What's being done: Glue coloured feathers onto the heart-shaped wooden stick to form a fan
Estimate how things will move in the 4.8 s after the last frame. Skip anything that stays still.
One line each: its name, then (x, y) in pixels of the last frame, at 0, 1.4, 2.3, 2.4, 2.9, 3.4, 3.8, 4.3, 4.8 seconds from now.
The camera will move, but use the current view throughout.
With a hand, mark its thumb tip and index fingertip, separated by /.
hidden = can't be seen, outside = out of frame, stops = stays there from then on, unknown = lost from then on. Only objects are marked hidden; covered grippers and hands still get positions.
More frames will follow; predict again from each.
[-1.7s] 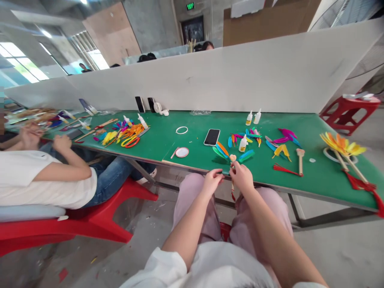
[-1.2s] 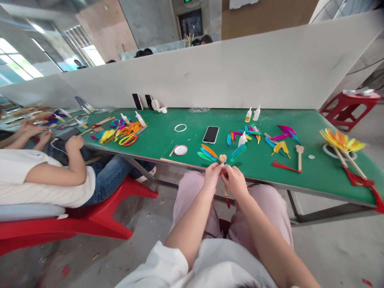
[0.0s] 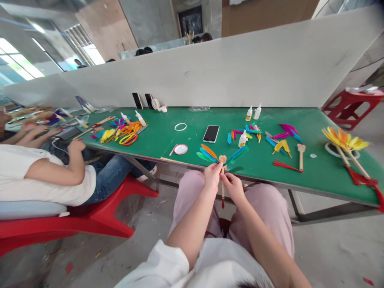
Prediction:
orange feather: (209, 150) (210, 150) (211, 150) (211, 150) (211, 150) (218, 147) (218, 146) (214, 148) (210, 150)
left hand: (224, 162)/(224, 167) (225, 162)/(227, 165) (226, 163)/(226, 166) (226, 162)/(227, 166) (226, 162)/(227, 167) (223, 163)/(223, 164) (221, 163)/(221, 165) (224, 162)/(222, 159) (226, 161)/(227, 163)
right hand: (221, 175)/(220, 180) (222, 174)/(221, 179) (222, 174)/(221, 180) (222, 174)/(221, 180) (222, 173)/(221, 180) (228, 169)/(225, 176) (228, 169)/(226, 177) (225, 171)/(224, 178) (222, 173)/(221, 179)

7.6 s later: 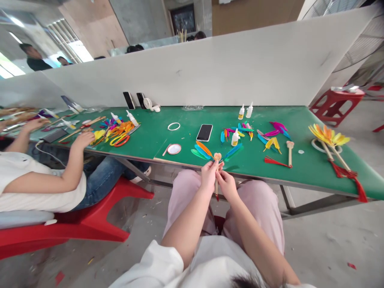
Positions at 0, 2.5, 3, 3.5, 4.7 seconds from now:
heart-topped wooden stick with green and blue feathers: (217, 166) (223, 158) stops
orange feather: (205, 149) (216, 145) stops
right hand: (216, 172)/(215, 179) (233, 136)/(236, 130) (230, 140)/(233, 140) stops

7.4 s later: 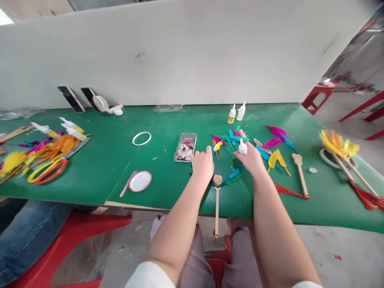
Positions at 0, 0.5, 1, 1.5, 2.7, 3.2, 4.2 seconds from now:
white glue bottle with yellow label: (243, 149) (243, 149) (243, 149) (242, 150) (255, 148) (254, 147) (264, 148)
blue feather: (213, 152) (214, 150) (213, 149) (210, 146) (222, 167) hidden hidden
left hand: (209, 160)/(210, 149) (208, 159)/(209, 158) (212, 157)/(210, 156) (224, 153)/(222, 150) (223, 159)/(226, 144) (228, 156)/(226, 153) (232, 156)/(226, 162)
right hand: (236, 153)/(239, 151) (236, 153)/(239, 151) (236, 153)/(239, 150) (238, 154)/(240, 149) (236, 151)/(244, 149) (237, 146)/(245, 145) (276, 143)/(286, 147)

